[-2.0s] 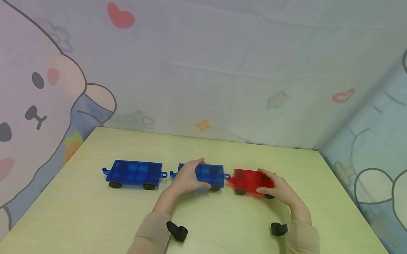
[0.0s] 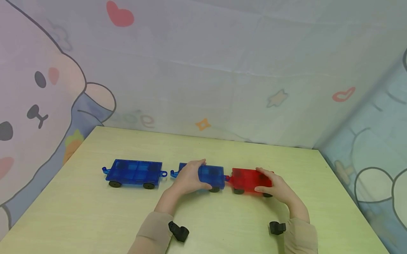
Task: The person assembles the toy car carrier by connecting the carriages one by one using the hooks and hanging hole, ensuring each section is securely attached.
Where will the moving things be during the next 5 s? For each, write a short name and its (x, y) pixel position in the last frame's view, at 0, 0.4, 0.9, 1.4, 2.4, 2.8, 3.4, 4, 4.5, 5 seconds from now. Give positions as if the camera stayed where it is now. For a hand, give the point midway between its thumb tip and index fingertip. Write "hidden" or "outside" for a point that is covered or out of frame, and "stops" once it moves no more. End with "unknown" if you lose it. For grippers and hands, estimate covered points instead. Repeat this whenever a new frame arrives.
right hand: (251, 174) (251, 174) (251, 173) (232, 168) (203, 172) (206, 173) (207, 173) unknown

